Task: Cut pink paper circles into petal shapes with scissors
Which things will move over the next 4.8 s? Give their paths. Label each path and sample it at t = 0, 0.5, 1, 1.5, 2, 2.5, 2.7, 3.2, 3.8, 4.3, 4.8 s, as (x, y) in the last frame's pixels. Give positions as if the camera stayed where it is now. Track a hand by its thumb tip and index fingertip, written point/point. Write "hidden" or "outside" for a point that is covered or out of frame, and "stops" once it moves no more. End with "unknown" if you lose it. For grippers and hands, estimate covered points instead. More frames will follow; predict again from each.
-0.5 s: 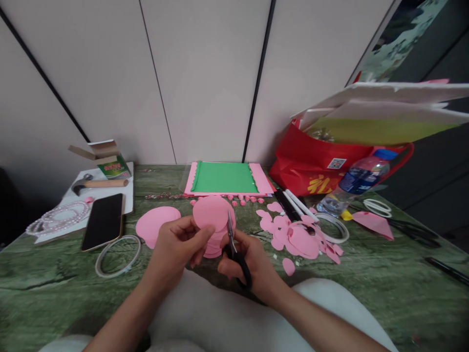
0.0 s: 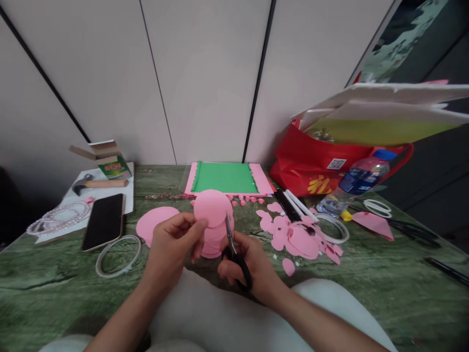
pink paper circle: (211, 208) (208, 221) (211, 224) (212, 218) (212, 217) (211, 213) (208, 218) (213, 222) (212, 219) (211, 217) (211, 215)
left hand: (208, 219)/(204, 232) (220, 230)/(213, 251) (223, 232)/(217, 246) (221, 229)/(213, 244) (217, 226)/(209, 244) (215, 223)/(210, 243) (220, 227)/(214, 252) (222, 233)/(218, 253) (221, 232)/(216, 249) (217, 228)/(208, 251) (216, 224)/(212, 246)
right hand: (213, 269)/(223, 253) (210, 278)/(217, 254) (211, 274)/(220, 248) (212, 267)/(221, 250) (215, 263)/(224, 254) (214, 265)/(221, 255) (209, 270)/(218, 255) (214, 268)/(216, 245) (217, 265)/(218, 253) (214, 265)/(221, 255) (213, 266)/(219, 257)

